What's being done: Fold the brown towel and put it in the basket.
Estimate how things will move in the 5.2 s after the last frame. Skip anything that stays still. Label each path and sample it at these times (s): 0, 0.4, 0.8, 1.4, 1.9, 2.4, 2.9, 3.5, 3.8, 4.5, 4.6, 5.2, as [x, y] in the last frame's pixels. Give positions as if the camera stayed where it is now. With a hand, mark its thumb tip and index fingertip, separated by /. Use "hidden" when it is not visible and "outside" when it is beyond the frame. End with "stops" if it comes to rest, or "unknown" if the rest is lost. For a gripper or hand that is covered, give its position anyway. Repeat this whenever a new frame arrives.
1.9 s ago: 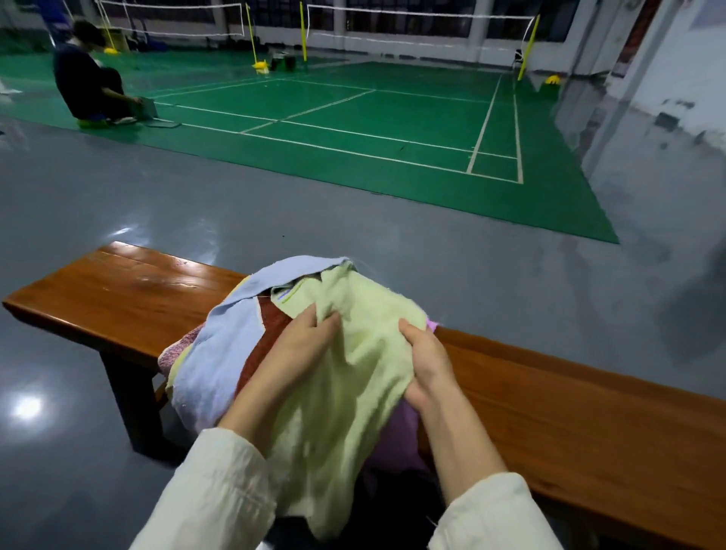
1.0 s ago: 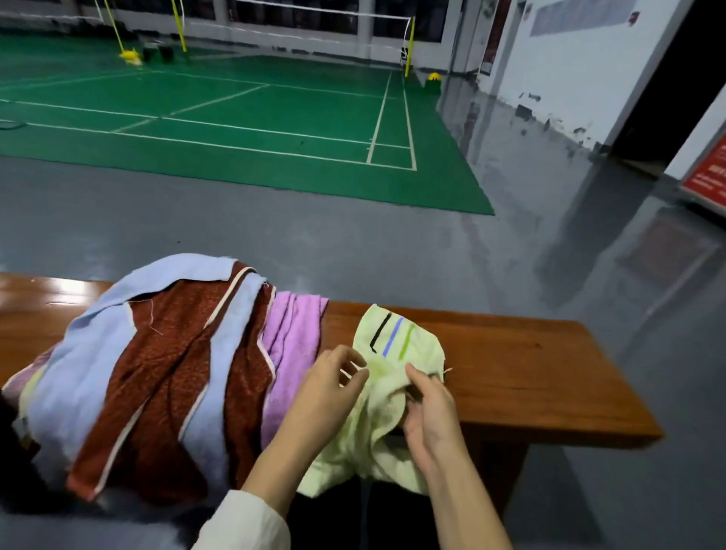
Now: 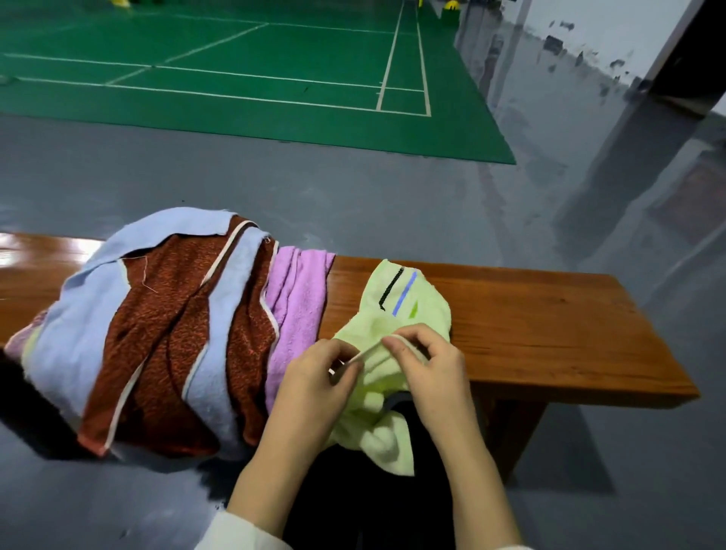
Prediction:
light green towel with stripes: [380, 365] [380, 362] [388, 370] [365, 357] [347, 360] [368, 342] [326, 382] [337, 384] [360, 399] [342, 395] [353, 402] [340, 399]
left hand: [357, 362]/[359, 361] [306, 365]/[315, 363] [407, 359]/[399, 357] [290, 351]/[303, 353] [285, 327]/[302, 323] [376, 353]/[371, 357] [278, 339]/[279, 328] [311, 345]/[307, 352] [372, 382]/[370, 344] [319, 354]/[315, 354] [371, 377]/[363, 336] [328, 362]/[317, 370]
right hand: [384, 337]/[387, 345] [450, 312]/[448, 319] [390, 341]/[391, 342] [435, 314]/[436, 317] [385, 333]/[387, 339] [362, 352]/[360, 353] [364, 356]/[365, 362] [382, 369]/[386, 372] [367, 368]/[369, 372] [382, 374]/[384, 378] [367, 372]/[370, 378] [386, 381]/[393, 387]

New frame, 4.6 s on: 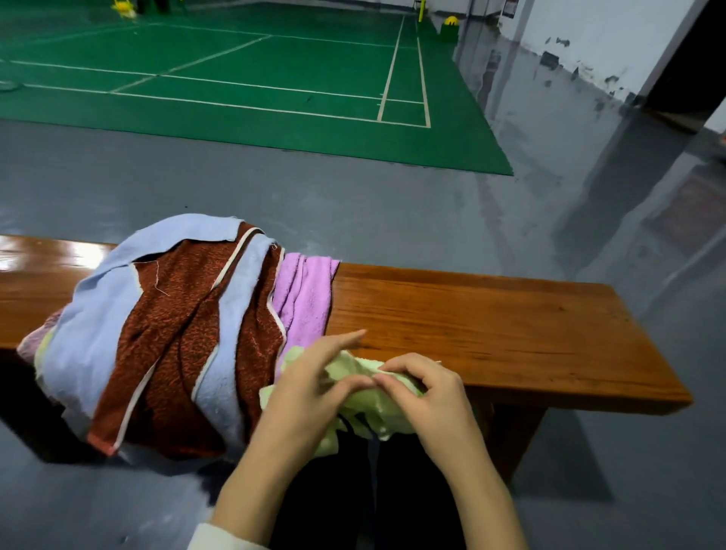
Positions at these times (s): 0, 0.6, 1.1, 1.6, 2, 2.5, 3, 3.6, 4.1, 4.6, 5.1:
light green towel with stripes: [361, 403] [348, 400] [361, 397] [373, 403] [379, 404] [383, 401] [382, 390] [331, 373] [333, 312] [370, 272] [385, 225]
left hand: [378, 379]/[371, 340] [336, 364]/[325, 372] [337, 360]/[354, 346] [377, 363]/[376, 357] [379, 375]/[375, 367] [393, 357]/[390, 359] [380, 369]/[344, 370] [241, 316]/[205, 342] [214, 234]/[205, 197] [216, 159]/[207, 151] [237, 63]/[233, 83]
right hand: [374, 374]/[377, 380] [391, 383]/[398, 389] [390, 362]/[395, 382] [392, 365]/[380, 352] [400, 359]/[391, 356] [405, 352]/[384, 352] [444, 339]/[421, 341] [471, 310]/[456, 317] [482, 224]/[469, 229] [566, 163]/[549, 185] [592, 104]/[575, 110]

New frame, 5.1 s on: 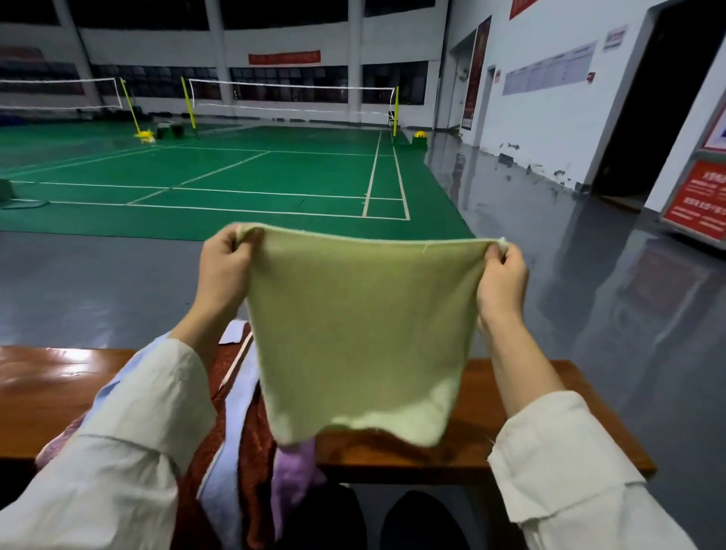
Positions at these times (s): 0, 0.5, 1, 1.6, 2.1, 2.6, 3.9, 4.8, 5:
light green towel with stripes: [361, 331] [367, 415] [349, 437] [358, 429] [358, 431] [330, 427] [357, 454] [362, 451] [369, 436]
left hand: [257, 232]/[256, 247] [273, 379]/[275, 390] [282, 399]/[277, 406] [277, 377]/[274, 378] [291, 381]/[277, 386] [306, 371]/[300, 356] [296, 482]/[313, 455] [297, 465]/[286, 466] [318, 417]/[281, 422]
right hand: [493, 244]/[481, 248] [494, 391]/[486, 385] [434, 403]/[435, 383] [291, 391]/[296, 398] [290, 392]/[294, 401] [324, 389]/[322, 384] [373, 392]/[368, 391] [390, 382]/[385, 385] [406, 369]/[405, 367]

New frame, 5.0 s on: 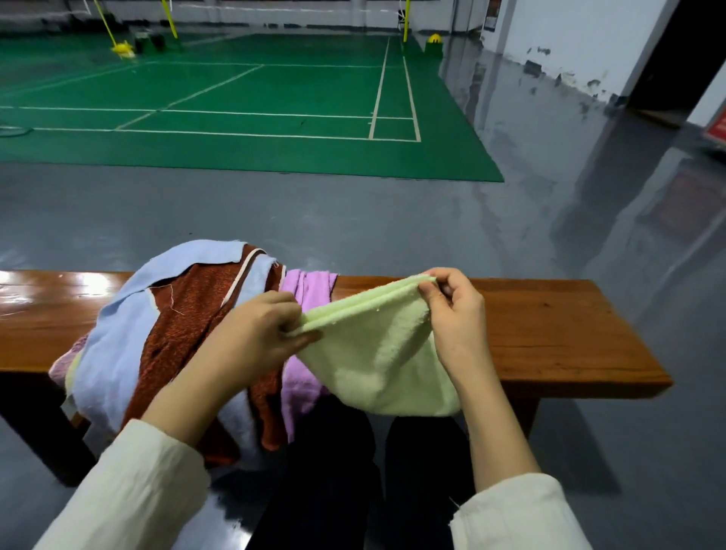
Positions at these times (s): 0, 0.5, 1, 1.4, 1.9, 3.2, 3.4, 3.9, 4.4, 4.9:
light green towel with stripes: [380, 349] [420, 262] [393, 244] [385, 300] [377, 359] [375, 358] [375, 361] [372, 364] [403, 364] [522, 393]
left hand: [324, 330]/[283, 335] [346, 142]/[365, 143] [333, 126]/[348, 138] [332, 282]/[342, 279] [331, 332]/[337, 328] [350, 335]/[322, 344] [354, 333]/[330, 343] [345, 329]/[342, 331] [378, 327]/[374, 326] [490, 334]/[493, 340]
right hand: [421, 281]/[421, 278] [569, 145]/[553, 149] [510, 130]/[502, 133] [465, 270]/[460, 270] [439, 325]/[433, 328] [403, 343]/[431, 344] [399, 341]/[408, 348] [401, 332]/[399, 327] [439, 333]/[437, 326] [589, 375]/[588, 360]

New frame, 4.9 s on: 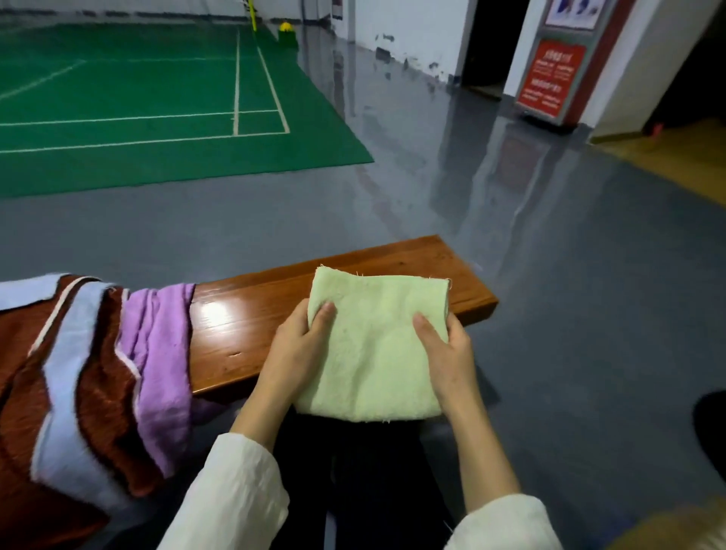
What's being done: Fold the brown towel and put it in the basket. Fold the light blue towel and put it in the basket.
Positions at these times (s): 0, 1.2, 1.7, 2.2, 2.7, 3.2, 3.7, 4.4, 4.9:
light green towel with stripes: [374, 346] outside outside outside outside outside hidden hidden hidden
left hand: [329, 301]/[337, 305] outside outside outside outside [584, 362]/[567, 360] [313, 308]/[307, 313] [42, 370]/[34, 387] outside
right hand: [416, 314]/[415, 301] outside outside outside outside [660, 412]/[651, 417] [382, 304]/[376, 311] [137, 344]/[145, 351] [13, 361]/[46, 362]

